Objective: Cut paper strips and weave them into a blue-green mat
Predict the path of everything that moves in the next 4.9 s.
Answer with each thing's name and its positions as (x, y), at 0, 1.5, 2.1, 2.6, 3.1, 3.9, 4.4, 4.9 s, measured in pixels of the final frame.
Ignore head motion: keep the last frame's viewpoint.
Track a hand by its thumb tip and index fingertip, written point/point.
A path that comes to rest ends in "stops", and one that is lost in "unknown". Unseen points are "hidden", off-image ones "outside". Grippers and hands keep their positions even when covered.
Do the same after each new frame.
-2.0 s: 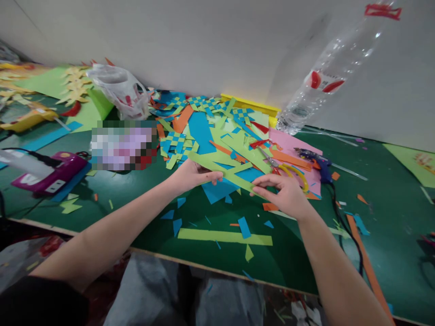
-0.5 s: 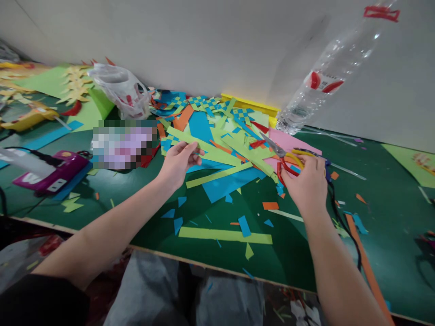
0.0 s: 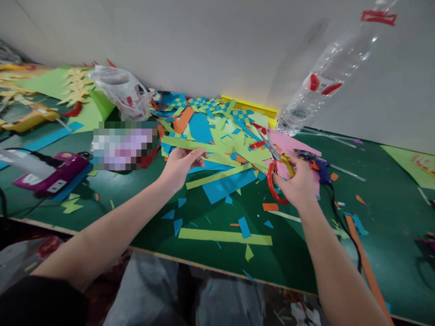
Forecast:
red and yellow scissors: (277, 161) (246, 180) (246, 179) (246, 180) (246, 180) (276, 161) (286, 160) (282, 164)
light green paper strip: (195, 146) (214, 165) (214, 165) (213, 165) (213, 165) (217, 161) stops
left hand: (205, 149)/(204, 155) (226, 176)/(225, 173) (224, 175)/(223, 173) (223, 175)/(222, 174) (224, 174)/(222, 173) (218, 163)/(217, 169) (213, 156)/(211, 164) (212, 155)/(209, 163)
right hand: (270, 172)/(285, 159) (247, 193)/(251, 172) (249, 192)/(251, 173) (249, 193)/(251, 175) (249, 191)/(250, 176) (270, 170)/(279, 158) (282, 171)/(300, 159) (279, 173)/(295, 164)

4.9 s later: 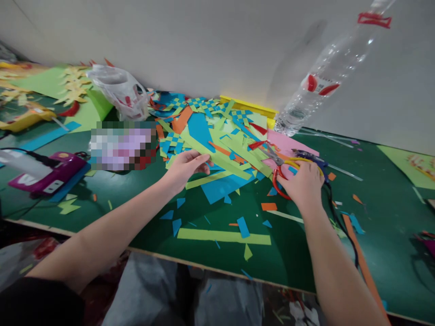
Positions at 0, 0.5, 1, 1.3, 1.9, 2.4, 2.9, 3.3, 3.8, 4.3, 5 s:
red and yellow scissors: (281, 164) (275, 160) (272, 160) (272, 160) (272, 160) (269, 161) (266, 163) (255, 170) (249, 173) (245, 177) (243, 179)
light green paper strip: (215, 159) (201, 151) (202, 154) (200, 152) (199, 154) (203, 156) (200, 153) (203, 155) (207, 156) (200, 155) (198, 157)
left hand: (210, 155)/(208, 163) (205, 151)/(196, 155) (204, 151)/(200, 151) (210, 158)/(205, 153) (214, 160)/(211, 159) (212, 158)/(212, 165) (214, 160)/(212, 166) (214, 163)/(213, 163) (217, 165)/(217, 163) (219, 172)/(218, 169) (221, 172)/(218, 170)
right hand: (277, 173)/(294, 164) (274, 171)/(286, 158) (271, 172)/(285, 157) (270, 172)/(284, 157) (269, 173)/(281, 157) (267, 174)/(280, 157) (265, 177)/(275, 157) (255, 184)/(263, 162) (250, 187)/(258, 165) (245, 191)/(253, 168) (244, 191)/(252, 170)

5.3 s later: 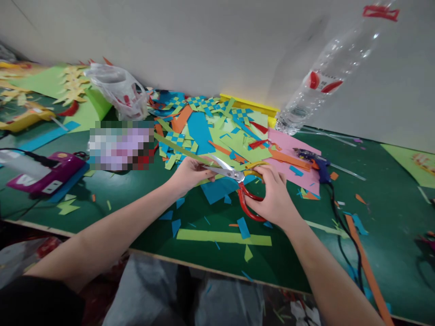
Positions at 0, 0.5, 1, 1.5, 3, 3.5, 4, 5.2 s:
red and yellow scissors: (243, 179) (243, 179) (243, 179) (242, 180) (275, 162) (275, 168) (281, 173) (281, 173)
light green paper strip: (195, 157) (196, 156) (195, 155) (198, 155) (205, 153) (202, 152) (202, 156) (227, 199)
light green paper strip: (214, 177) (214, 177) (214, 177) (214, 177) (214, 177) (214, 177) (214, 177) (224, 174)
left hand: (221, 173)/(217, 170) (221, 173)/(219, 172) (223, 171)/(220, 171) (222, 172)/(220, 172) (206, 150)/(204, 157) (212, 156)/(205, 161) (219, 167)/(217, 169) (216, 182)/(214, 172)
right hand: (244, 192)/(251, 171) (244, 192)/(250, 172) (244, 192)/(249, 173) (244, 192)/(248, 172) (273, 173)/(285, 164) (274, 174)/(284, 173) (245, 188)/(246, 171) (259, 182)/(254, 183)

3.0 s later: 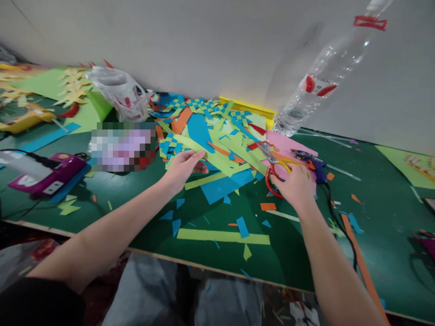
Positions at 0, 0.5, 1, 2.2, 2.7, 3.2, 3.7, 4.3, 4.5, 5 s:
red and yellow scissors: (273, 163) (273, 169) (279, 172) stops
light green paper strip: (205, 154) (202, 153) (202, 157) (227, 199) (226, 199) (219, 209) stops
light green paper strip: (217, 177) (217, 177) (217, 177) (222, 174) (226, 177) (227, 181) (228, 185) (230, 186) stops
left hand: (206, 151)/(204, 158) (212, 157)/(204, 161) (219, 168)/(216, 169) (215, 182)/(214, 173) (214, 181)/(213, 177) (217, 183)/(216, 180) (221, 183)/(220, 184) (223, 183)/(220, 185) (222, 183)/(218, 185) (221, 186)/(220, 188)
right hand: (271, 174)/(282, 164) (271, 174)/(282, 173) (244, 188)/(245, 172) (258, 182)/(252, 183) (250, 184)/(245, 171) (248, 184)/(244, 187) (245, 188)/(240, 191) (248, 187)/(246, 190) stops

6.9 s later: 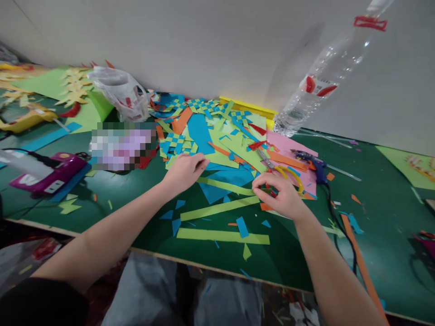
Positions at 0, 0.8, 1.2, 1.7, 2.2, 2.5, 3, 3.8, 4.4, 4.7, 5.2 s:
light green paper strip: (219, 208) (219, 208) (219, 208) (220, 207) (230, 190) (234, 183) (235, 182) (221, 183) (220, 184) (235, 181) (228, 189)
light green paper strip: (228, 187) (222, 193) (219, 179) (220, 176) (226, 178) (229, 178) (231, 167) (222, 171) (223, 179) (225, 178) (228, 185)
left hand: (207, 161)/(201, 171) (222, 196)/(218, 196) (216, 179)/(215, 181) (215, 178)/(218, 177) (218, 171)/(217, 177) (219, 180)/(218, 176) (212, 172)/(216, 166) (217, 163)/(224, 177) (225, 181)/(228, 180) (221, 181)/(226, 172) (225, 190)/(235, 172)
right hand: (256, 189)/(256, 193) (250, 186)/(250, 191) (249, 193)/(247, 184) (245, 206)/(245, 202) (252, 186)/(251, 187) (255, 182)/(253, 182) (257, 180)/(257, 174) (232, 210)/(226, 178) (234, 210)/(226, 186) (242, 190)/(241, 173) (236, 193)/(237, 190)

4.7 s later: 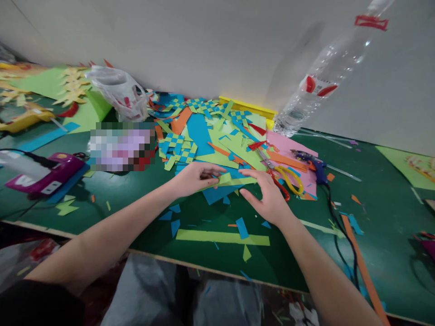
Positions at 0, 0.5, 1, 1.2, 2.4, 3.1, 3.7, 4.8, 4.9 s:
light green paper strip: (235, 182) (228, 190) (226, 182) (226, 183) (232, 183) stops
light green paper strip: (225, 178) (228, 186) (230, 172) (230, 174) (232, 180) (230, 180) (230, 179) (239, 174) (238, 174)
left hand: (220, 182)/(226, 172) (224, 191)/(234, 173) (221, 182)/(219, 171) (219, 180)/(220, 170) (222, 184)/(223, 178) (221, 179)/(221, 177) (220, 178)/(219, 178) (219, 188)/(220, 181) (219, 188)/(220, 183)
right hand: (242, 191)/(241, 174) (236, 194)/(236, 191) (247, 181)/(247, 180) (247, 181)/(247, 179) (246, 183)/(248, 182) (244, 186)/(245, 180) (246, 184)/(248, 184) (257, 174)/(261, 175) (257, 174)/(261, 176)

